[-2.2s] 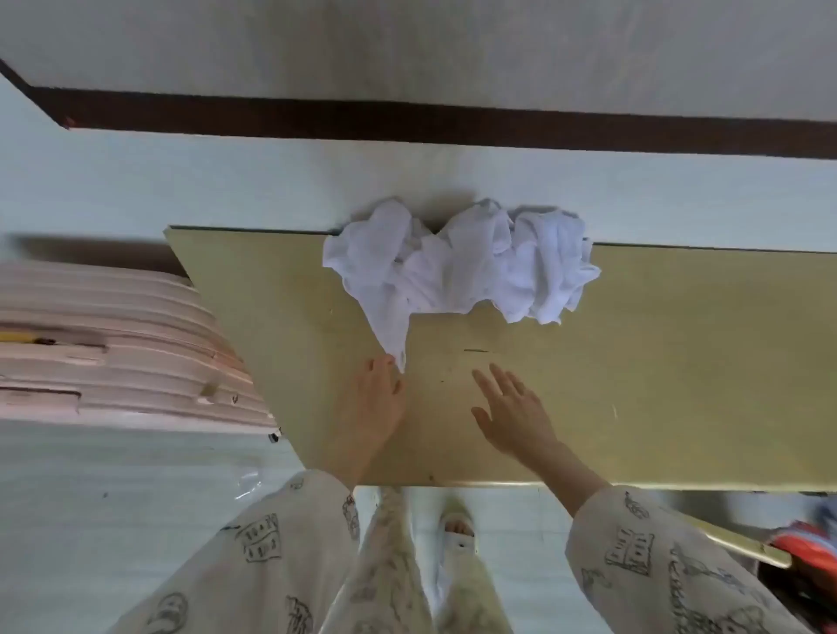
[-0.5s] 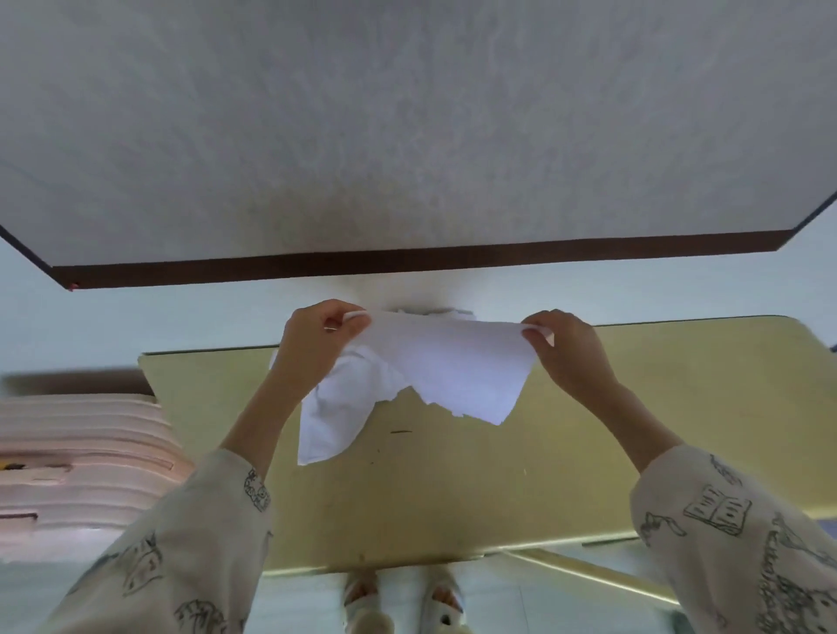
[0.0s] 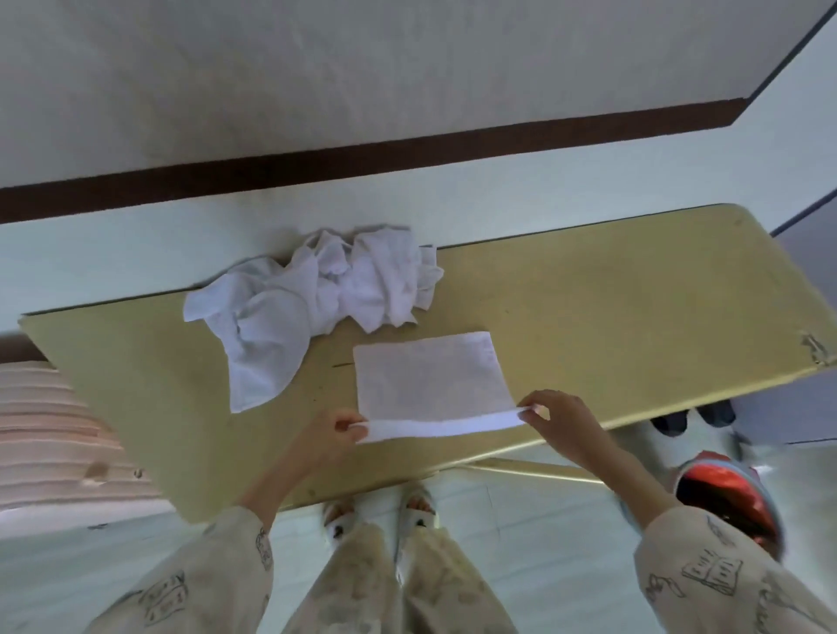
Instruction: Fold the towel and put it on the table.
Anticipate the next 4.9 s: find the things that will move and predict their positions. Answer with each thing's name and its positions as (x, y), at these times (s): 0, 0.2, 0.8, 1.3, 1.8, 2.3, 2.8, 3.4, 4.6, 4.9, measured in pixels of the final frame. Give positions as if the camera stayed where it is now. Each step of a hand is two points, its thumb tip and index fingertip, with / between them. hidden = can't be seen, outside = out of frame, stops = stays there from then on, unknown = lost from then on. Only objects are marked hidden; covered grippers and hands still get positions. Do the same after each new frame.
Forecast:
small white towel: (432, 390) (439, 411) (436, 396) (436, 396) (435, 396) (429, 394) (422, 395) (423, 390) (464, 373) (471, 379)
left hand: (366, 426)/(370, 425) (367, 406)/(369, 404) (372, 360)/(367, 366) (374, 355)/(359, 359) (421, 396)/(417, 369) (381, 377)/(369, 366) (381, 384)/(365, 388) (372, 351)/(368, 362) (474, 377)/(494, 372) (466, 392)/(475, 378)
right hand: (521, 411)/(516, 411) (508, 395)/(510, 398) (497, 354)/(497, 361) (492, 348)/(500, 354) (449, 381)/(456, 360) (441, 389)/(453, 360) (421, 394)/(429, 364) (421, 385)/(427, 360) (498, 384)/(492, 389) (501, 387)/(496, 391)

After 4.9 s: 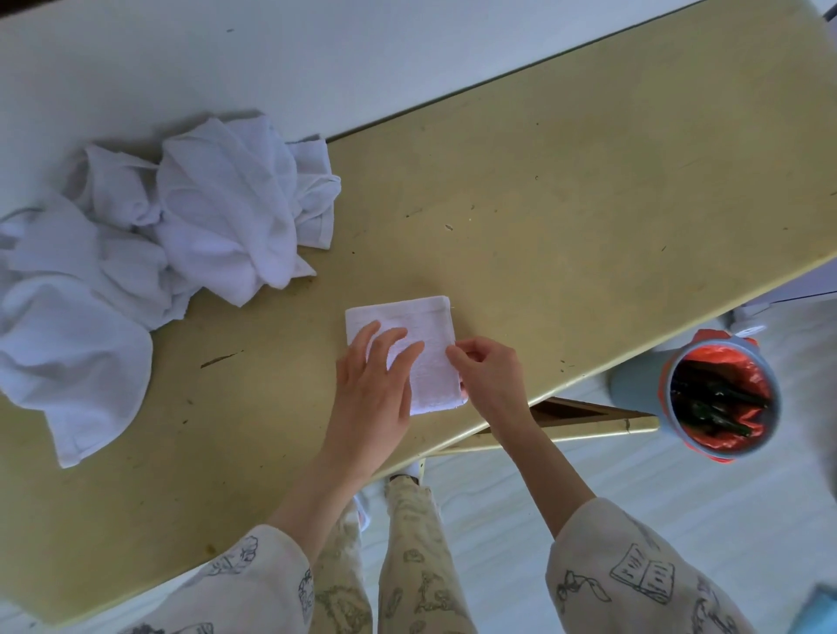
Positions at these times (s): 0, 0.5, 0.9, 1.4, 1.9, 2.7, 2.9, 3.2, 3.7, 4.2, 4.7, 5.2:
small white towel: (408, 340) (415, 344) (410, 354) (405, 355) (413, 372) (393, 424) (359, 428) (186, 462) hidden hidden hidden hidden
left hand: (399, 369)/(411, 342) (431, 395)/(421, 343) (384, 365)/(392, 322) (391, 357)/(378, 313) (366, 377)/(376, 327) (316, 428)/(327, 386) (232, 448)/(246, 410) outside unknown
right hand: (451, 347)/(446, 351) (452, 349)/(454, 342) (436, 358)/(431, 317) (419, 351)/(429, 304) (444, 322)/(460, 310) (385, 386)/(401, 374) (332, 402)/(348, 401) (70, 494)/(111, 466) unknown

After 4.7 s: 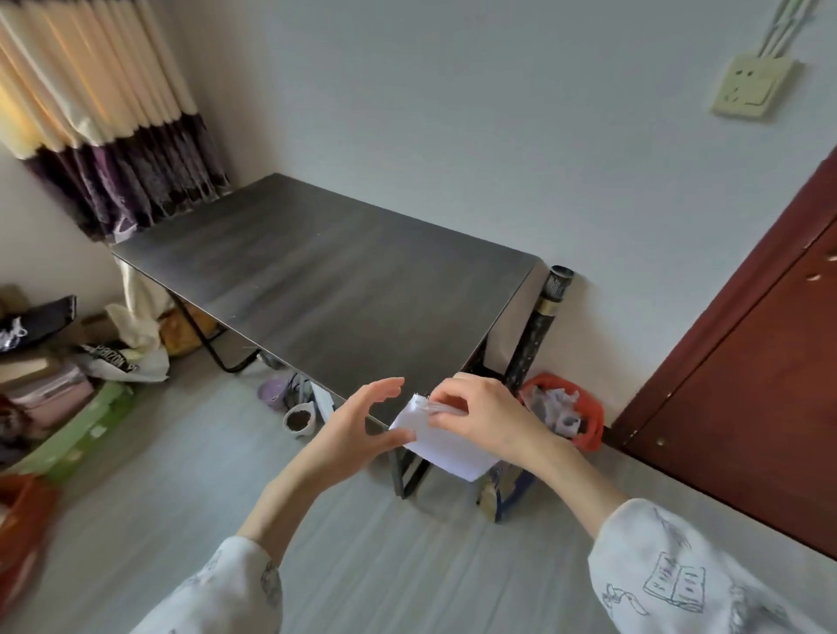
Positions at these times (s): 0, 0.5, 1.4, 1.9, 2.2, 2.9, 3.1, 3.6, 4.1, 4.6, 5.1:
small white towel: (443, 442) (369, 335) (360, 325) (361, 320) (361, 320) hidden hidden hidden hidden hidden hidden
left hand: (413, 434)/(407, 381) (362, 304)/(366, 308) (349, 291)/(349, 297) (395, 315)/(403, 318) (465, 455)/(474, 462) unknown
right hand: (429, 413)/(430, 409) (376, 323)/(384, 323) (387, 300)/(392, 302) (434, 339)/(431, 339) (507, 532)/(500, 527) unknown

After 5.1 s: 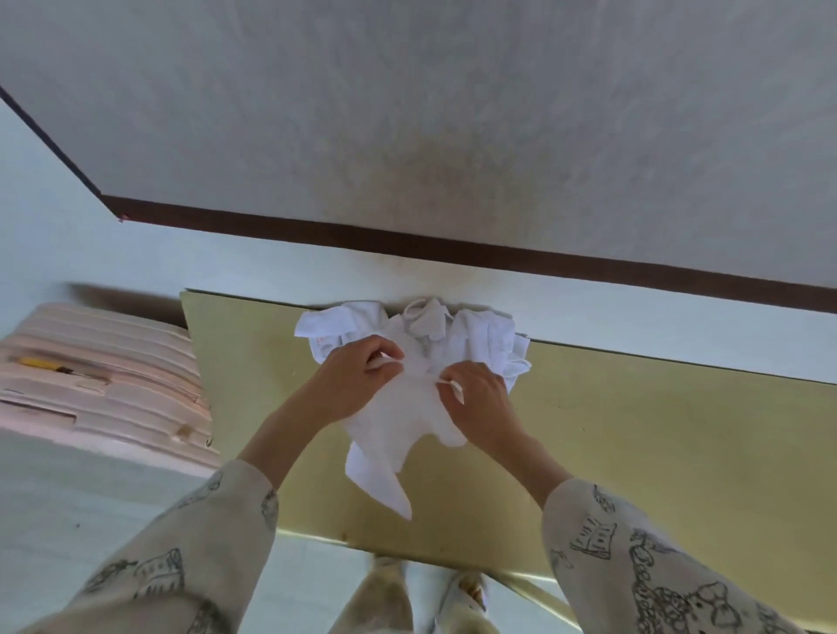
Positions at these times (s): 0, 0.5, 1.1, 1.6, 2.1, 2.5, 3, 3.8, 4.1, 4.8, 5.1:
small white towel: (396, 425) (508, 407) (517, 495) (505, 481) (501, 477) (501, 475) (504, 473) (500, 474) stops
left hand: (397, 360)/(401, 354) (445, 370)/(438, 374) (457, 526)/(455, 525) (445, 444)/(444, 442) (440, 429)/(437, 436) (442, 427)/(438, 434) (477, 459)/(473, 438) (460, 454)/(450, 431) (449, 462)/(423, 462) (455, 463)/(443, 458) (457, 468)/(446, 465)
right hand: (442, 380)/(440, 379) (619, 386)/(605, 387) (607, 549)/(603, 548) (575, 451)/(572, 448) (568, 438)/(564, 441) (571, 441)/(570, 447) (538, 459)/(538, 443) (521, 470)/(534, 437) (494, 472)/(498, 441) stops

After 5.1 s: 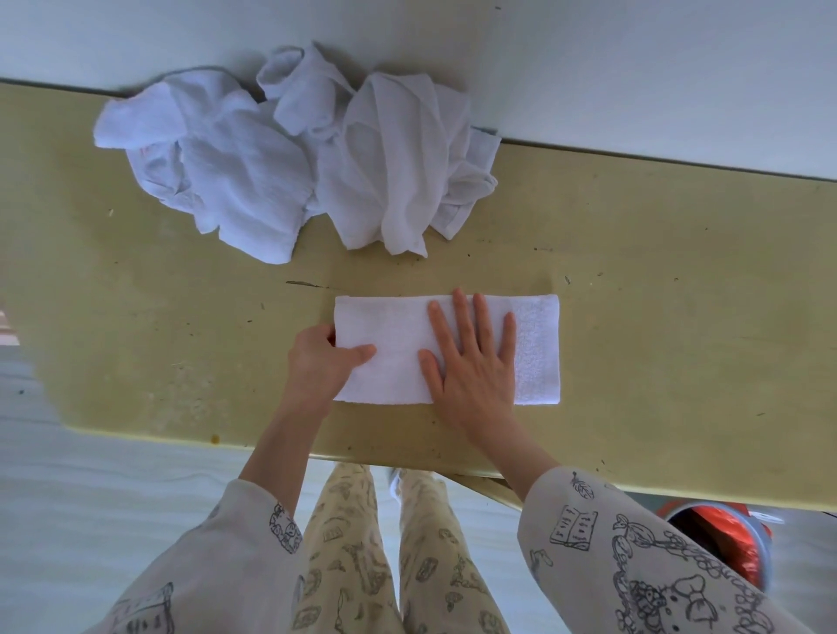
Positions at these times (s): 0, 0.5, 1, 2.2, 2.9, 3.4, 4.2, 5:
small white towel: (432, 349) (438, 349) (463, 349) (511, 348) (504, 343) (497, 342) (503, 345) (447, 372)
left hand: (373, 345)/(358, 341) (335, 304)/(334, 318) (410, 285)/(406, 300) (494, 350)/(499, 332) (519, 389)/(509, 329) (483, 349)/(469, 301) (473, 357)/(459, 316) (354, 384)/(365, 352)
right hand: (426, 348)/(439, 303) (394, 342)/(403, 300) (512, 337)/(501, 317) (551, 333)/(543, 339) (563, 361)/(554, 336) (516, 343)/(536, 304) (552, 345)/(577, 323) (467, 340)/(478, 346)

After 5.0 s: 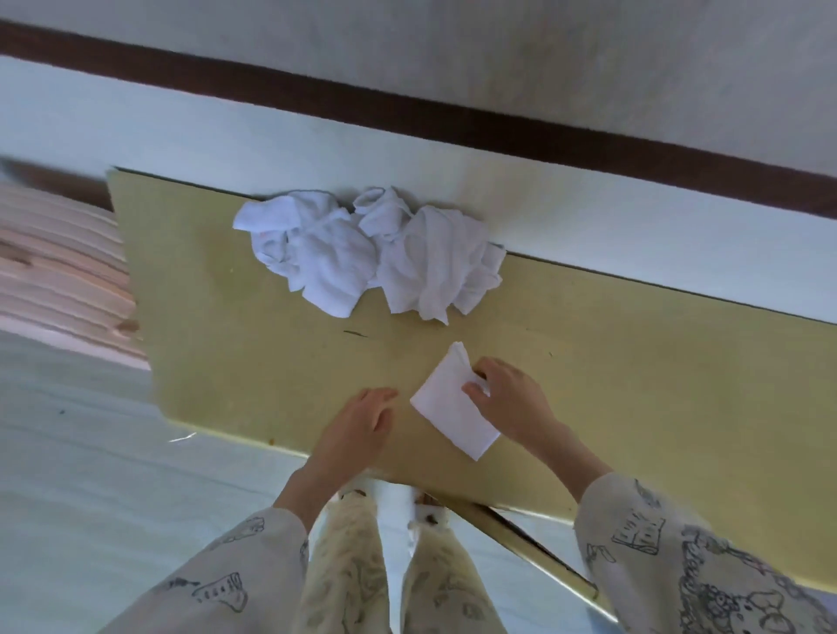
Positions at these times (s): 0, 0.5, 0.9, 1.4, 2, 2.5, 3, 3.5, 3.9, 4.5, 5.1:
small white towel: (454, 403) (56, 611) hidden hidden hidden hidden outside outside outside outside hidden
left hand: (386, 404)/(395, 384) outside unknown
right hand: (469, 380)/(477, 386) (23, 601)/(44, 572) unknown

